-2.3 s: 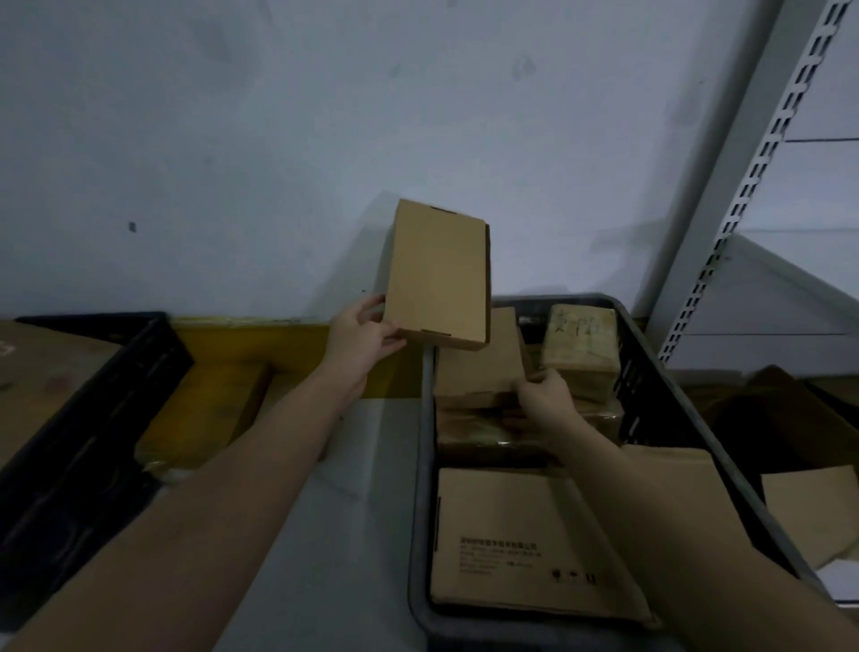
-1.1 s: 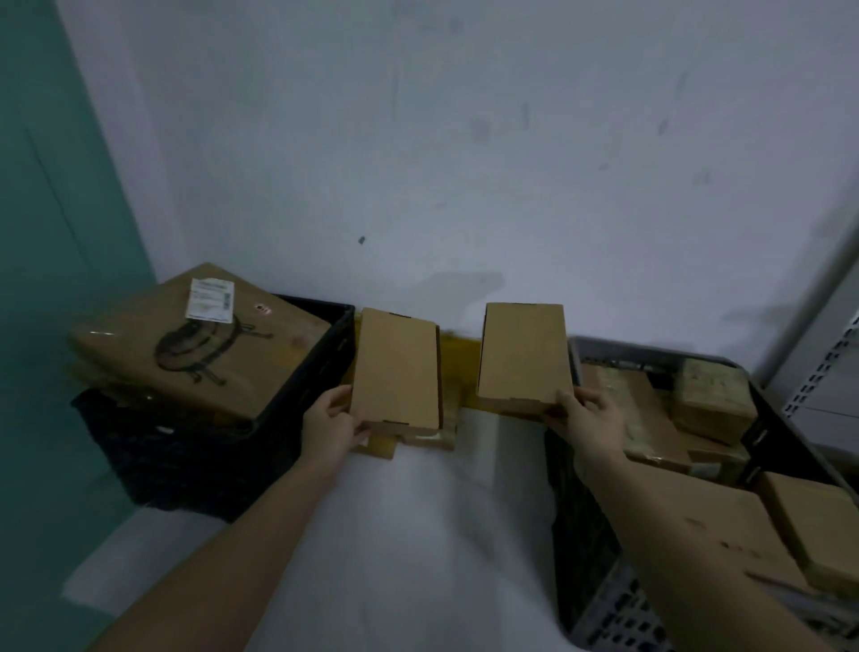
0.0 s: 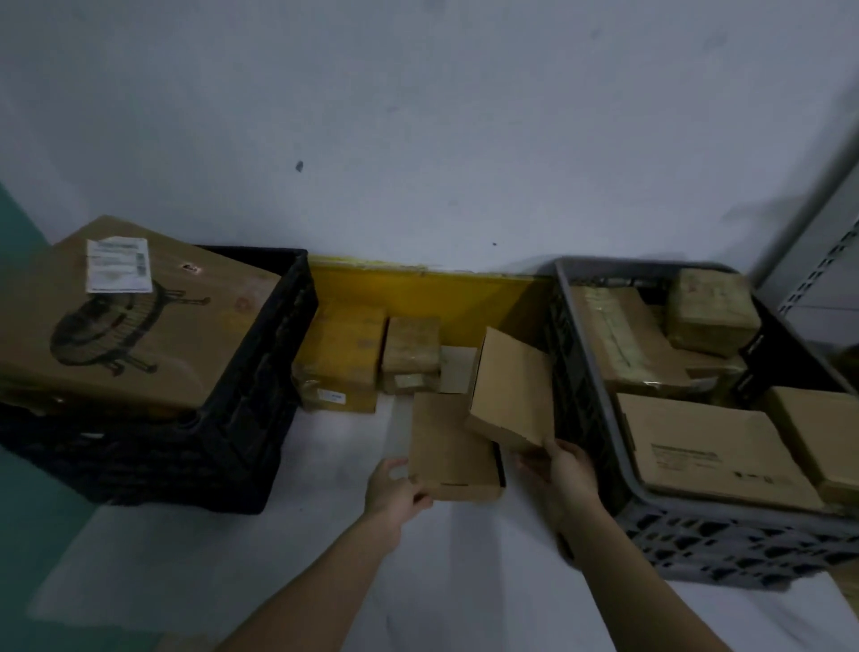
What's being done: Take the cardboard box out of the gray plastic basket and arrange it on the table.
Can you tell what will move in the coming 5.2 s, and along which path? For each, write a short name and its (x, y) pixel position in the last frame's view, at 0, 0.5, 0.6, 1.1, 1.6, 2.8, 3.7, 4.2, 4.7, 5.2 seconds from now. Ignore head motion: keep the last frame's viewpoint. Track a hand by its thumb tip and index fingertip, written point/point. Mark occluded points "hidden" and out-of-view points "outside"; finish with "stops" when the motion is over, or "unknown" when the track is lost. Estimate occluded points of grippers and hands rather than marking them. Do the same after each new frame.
flat plain cardboard mailer box: (452, 448) (484, 463) (483, 460) (455, 385) (447, 366) hidden hidden hidden hidden hidden
flat plain cardboard mailer box: (513, 390) (493, 379) (490, 379) (493, 384) (483, 371) (470, 365) (469, 381) stops
cardboard box with printed text: (711, 452) (711, 452) (711, 452) (711, 452) (711, 452) (711, 452) (711, 452) (711, 452) (709, 439) (711, 434)
small narrow cardboard box: (819, 437) (819, 437) (819, 437) (819, 437) (819, 437) (819, 437) (819, 437) (819, 437) (795, 419) (786, 420)
left hand: (419, 484)/(409, 462) (442, 471)/(435, 468) (446, 476)/(442, 468) (451, 429)/(445, 419) (422, 388)/(422, 368) (423, 372)/(419, 353) (548, 319)/(534, 304) (704, 426)/(684, 380) (729, 492)/(694, 411) (728, 485)/(688, 407)
right hand: (545, 440)/(546, 438) (524, 415)/(529, 412) (521, 416)/(526, 414) (518, 422)/(525, 418) (512, 405)/(516, 400) (493, 371)/(497, 375) (597, 325)/(606, 320) (798, 385)/(809, 370) (815, 439)/(829, 412) (797, 447)/(821, 420)

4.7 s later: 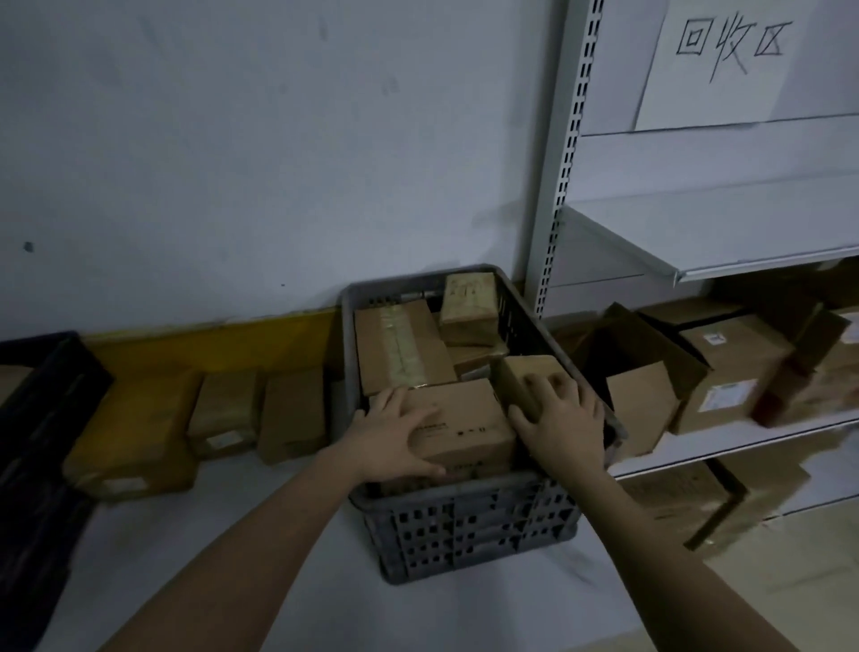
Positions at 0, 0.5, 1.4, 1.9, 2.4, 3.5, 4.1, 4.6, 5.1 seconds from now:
cardboard box with printed text: (447, 428) (447, 422) (236, 354) (110, 382) (119, 403) stops
small narrow cardboard box: (533, 387) (532, 392) (345, 324) (235, 352) (219, 398) (263, 380) (267, 372) (275, 378) (275, 378)
left hand: (449, 474)/(438, 405) (452, 467)/(431, 403) (249, 367)/(182, 343) (122, 384)/(59, 379) (129, 400)/(76, 400) (159, 408)/(145, 372) (160, 412)/(146, 376) (164, 375)/(149, 352) (251, 315)/(250, 299)
right hand: (513, 406)/(528, 379) (502, 416)/(527, 387) (331, 344)/(355, 303) (218, 364)/(250, 336) (200, 408)/(237, 382) (244, 390)/(272, 370) (238, 385)/(276, 362) (228, 357)/(254, 342) (278, 322)/(304, 305)

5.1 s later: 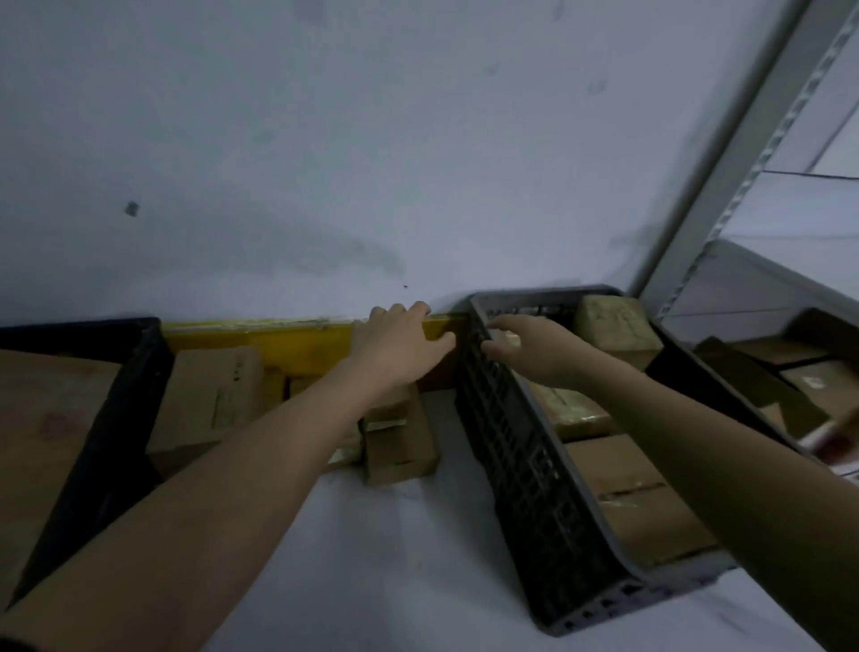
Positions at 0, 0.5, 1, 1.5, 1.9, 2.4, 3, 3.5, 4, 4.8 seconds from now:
tape-wrapped box with handwriting: (617, 331) (617, 331) (608, 331) (612, 348) (675, 316) (679, 316) (688, 313) (689, 314) (694, 289) (536, 264)
taped cardboard box with white label: (625, 388) (625, 388) (625, 388) (625, 388) (625, 388) (623, 349) (618, 347) (624, 343) (636, 296) (420, 289)
left hand: (454, 330)/(427, 307) (620, 422)/(608, 393) (617, 450)/(599, 408) (629, 404)/(613, 374) (620, 403)/(597, 362) (636, 382)/(603, 342) (632, 370)/(590, 345) (647, 360)/(592, 341) (630, 315)/(608, 290) (400, 322)/(359, 288)
right hand: (479, 341)/(486, 320) (663, 404)/(660, 394) (651, 336)/(661, 339) (660, 336)/(658, 326) (738, 314)/(725, 308) (737, 322)/(733, 314) (746, 322)/(735, 316) (742, 324)/(736, 317) (748, 288)/(741, 281) (601, 264)/(584, 260)

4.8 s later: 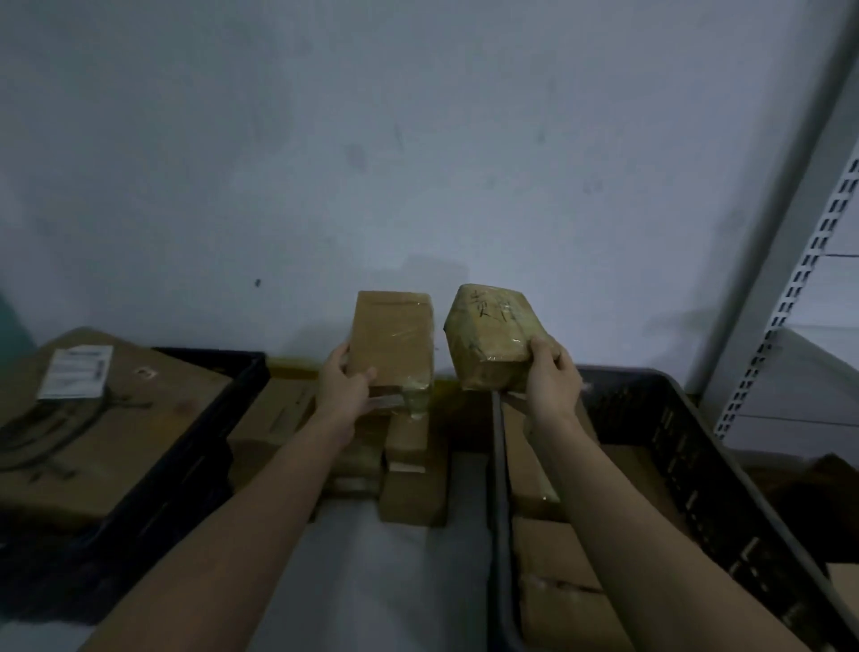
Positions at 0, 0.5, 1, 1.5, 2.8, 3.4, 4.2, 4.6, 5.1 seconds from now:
tape-wrapped box with handwriting: (494, 336) (362, 482) (336, 522) (337, 451) (348, 429) stops
taped cardboard box with white label: (393, 347) (238, 548) (207, 571) (223, 546) stops
large cardboard box with split seam: (570, 585) (570, 585) (570, 585) (570, 585) (570, 585) (570, 585) (597, 585) (595, 580) (614, 564)
left hand: (368, 370)/(349, 341) (210, 571)/(208, 538) (189, 612)/(182, 566) (249, 594)/(247, 545) (356, 491)/(364, 461) (575, 559)/(574, 512) (616, 610)/(564, 514) (619, 599)/(570, 521) (640, 570)/(590, 495)
right hand: (538, 340)/(535, 336) (387, 487)/(396, 484) (356, 524)/(372, 521) (352, 456)/(369, 453) (395, 456)/(408, 446) (669, 546)/(674, 534) (710, 610)/(712, 580) (722, 605)/(722, 592) (740, 564)/(749, 561)

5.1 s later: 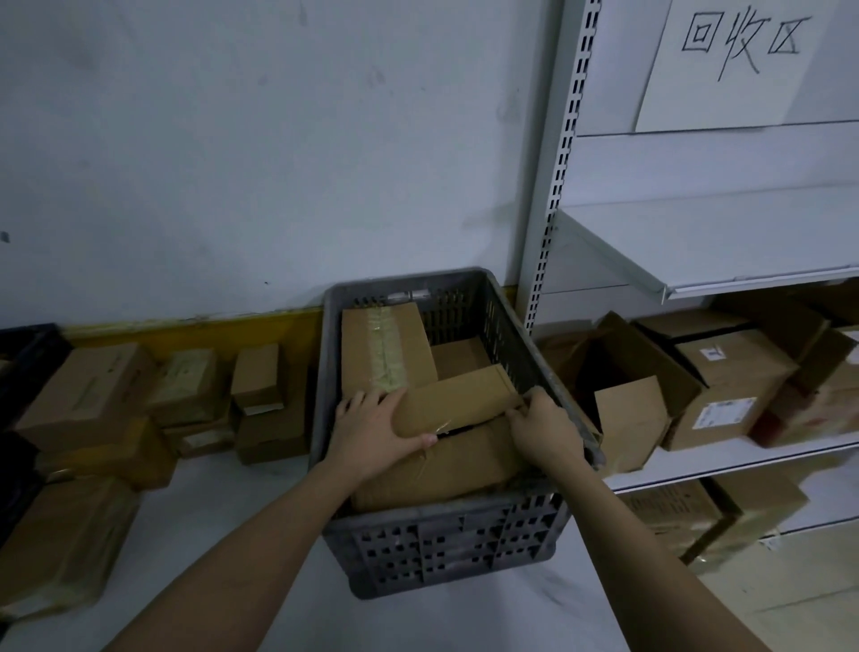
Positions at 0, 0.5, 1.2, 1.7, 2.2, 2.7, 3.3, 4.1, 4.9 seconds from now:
large cardboard box with split seam: (443, 437) (433, 334) (321, 254) (183, 311) (221, 363) (212, 360) (136, 399) (61, 618) outside
large cardboard box with yellowish tape: (385, 350) (385, 350) (385, 350) (387, 373) (395, 374) (409, 325) (336, 236) (192, 508) (234, 604)
left hand: (437, 433)/(407, 385) (417, 289)/(378, 249) (288, 297)/(226, 231) (161, 345)/(116, 326) (196, 396)/(145, 367) (193, 394)/(136, 369) (94, 453)/(27, 423) outside outside/(43, 622)
right hand: (511, 406)/(521, 403) (539, 250)/(530, 256) (357, 255)/(385, 222) (395, 350)/(440, 347) (409, 385)/(440, 390) (443, 324)/(468, 333) (384, 294)/(399, 299) (189, 580)/(250, 552) outside/(267, 611)

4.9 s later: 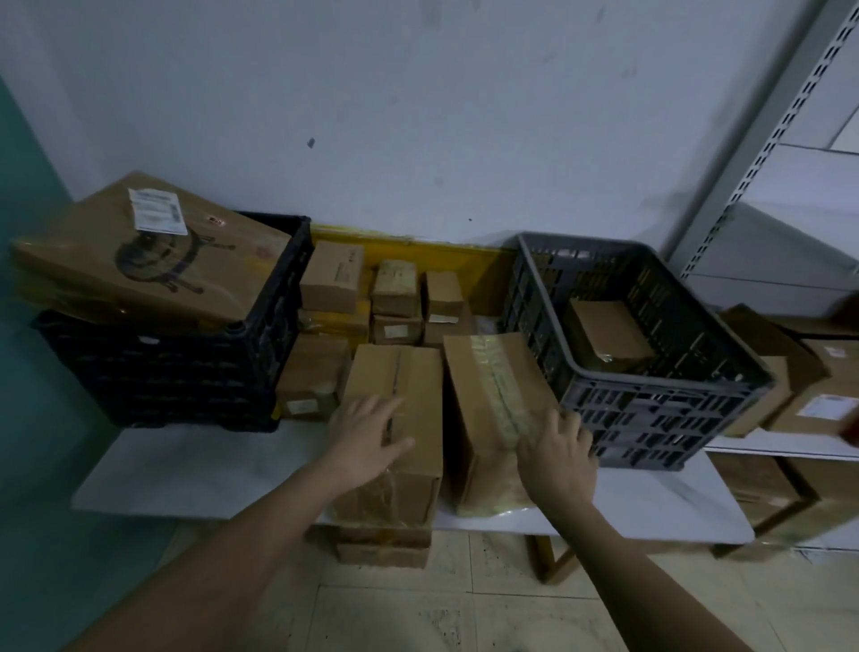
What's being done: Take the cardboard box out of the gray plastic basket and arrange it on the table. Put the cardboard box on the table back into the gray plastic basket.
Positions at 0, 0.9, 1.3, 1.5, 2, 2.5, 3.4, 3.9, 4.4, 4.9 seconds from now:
large cardboard box with split seam: (391, 428) (387, 375) (385, 366) stops
large cardboard box with yellowish tape: (499, 417) (483, 385) (477, 363) (477, 369) (481, 363) stops
medium cardboard box with taped edges: (609, 335) (609, 335) (609, 335) (609, 335) (609, 335) (609, 335) (583, 334) (591, 316) (577, 201) (480, 249)
left hand: (414, 432)/(401, 388) (408, 414)/(419, 372) (410, 411)/(418, 362) (426, 400)/(418, 357) (517, 312)/(497, 300) (621, 298)/(607, 284) (580, 314)/(578, 290) (592, 296)/(580, 281) (524, 206)/(506, 199) (407, 272)/(397, 268)
right hand: (524, 439)/(546, 415) (464, 383)/(467, 357) (457, 359)/(462, 339) (456, 361)/(459, 341) (535, 327)/(542, 341) (672, 329)/(673, 344) (596, 343)/(606, 352) (618, 323)/(613, 328) (616, 214)/(605, 220) (511, 243)/(509, 252)

